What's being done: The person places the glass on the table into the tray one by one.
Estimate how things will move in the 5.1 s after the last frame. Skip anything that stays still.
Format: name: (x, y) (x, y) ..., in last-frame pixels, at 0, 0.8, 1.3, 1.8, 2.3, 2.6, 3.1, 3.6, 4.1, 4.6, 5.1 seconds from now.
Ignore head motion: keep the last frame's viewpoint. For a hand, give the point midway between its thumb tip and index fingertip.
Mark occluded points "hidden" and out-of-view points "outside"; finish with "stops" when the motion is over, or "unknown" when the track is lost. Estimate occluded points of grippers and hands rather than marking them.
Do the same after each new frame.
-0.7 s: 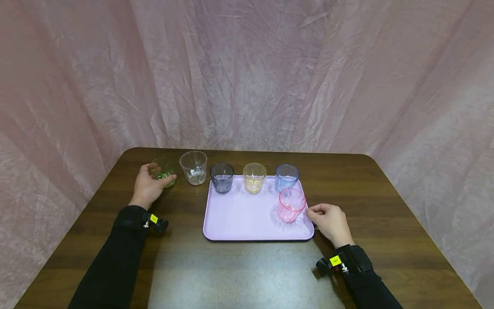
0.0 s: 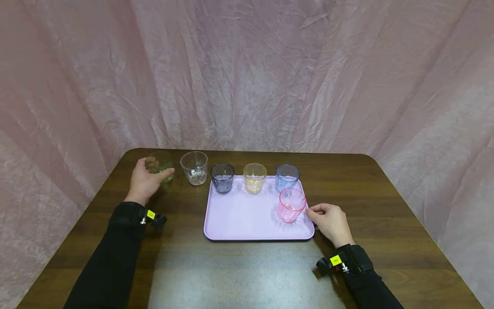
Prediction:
green glass: (160, 167) (156, 158) (157, 152) (161, 149) (171, 149) (176, 150) (186, 153) (195, 155) (203, 160) (210, 163) (219, 168)
left hand: (161, 162) (157, 153) (157, 146) (162, 144) (172, 145) (178, 147) (188, 150) (197, 152) (206, 157) (213, 161) (222, 164)

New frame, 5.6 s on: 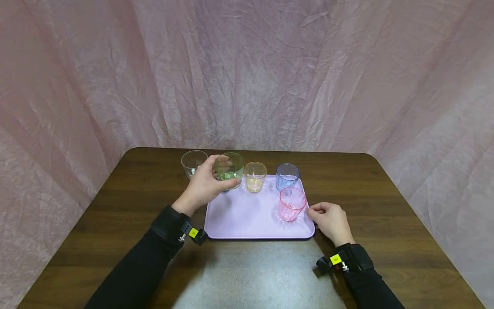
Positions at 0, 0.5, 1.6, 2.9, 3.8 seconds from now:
green glass: (229, 171) (236, 177) (252, 193) (258, 203) (258, 203)
left hand: (232, 169) (238, 176) (254, 191) (259, 202) (256, 196)

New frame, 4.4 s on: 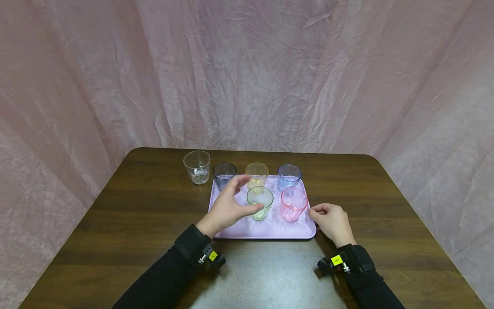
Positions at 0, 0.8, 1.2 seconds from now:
left hand: (253, 191) (243, 180) (232, 169)

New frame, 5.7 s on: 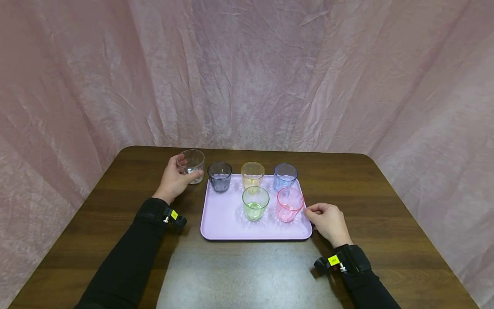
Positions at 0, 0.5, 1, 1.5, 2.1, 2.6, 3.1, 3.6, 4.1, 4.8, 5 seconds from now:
clear colorless glass: (191, 167) (189, 166) (186, 164) (184, 161) (186, 158) (191, 160) (196, 164) (202, 167) (210, 174) (217, 185) (218, 189)
left hand: (191, 163) (189, 161) (185, 158) (184, 154) (186, 152) (191, 154) (195, 159) (202, 163) (209, 171) (216, 182) (218, 186)

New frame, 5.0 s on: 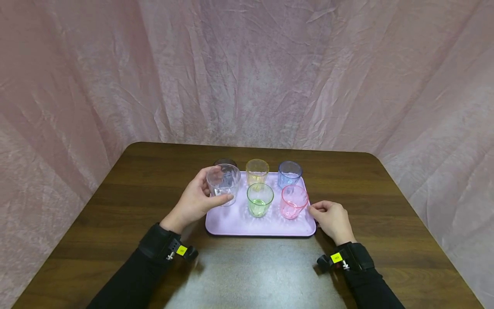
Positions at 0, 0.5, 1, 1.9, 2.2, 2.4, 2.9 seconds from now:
clear colorless glass: (224, 185) (226, 195) (226, 199) stops
left hand: (223, 183) (226, 191) (225, 196) (224, 199) (224, 199) (223, 198) (220, 191)

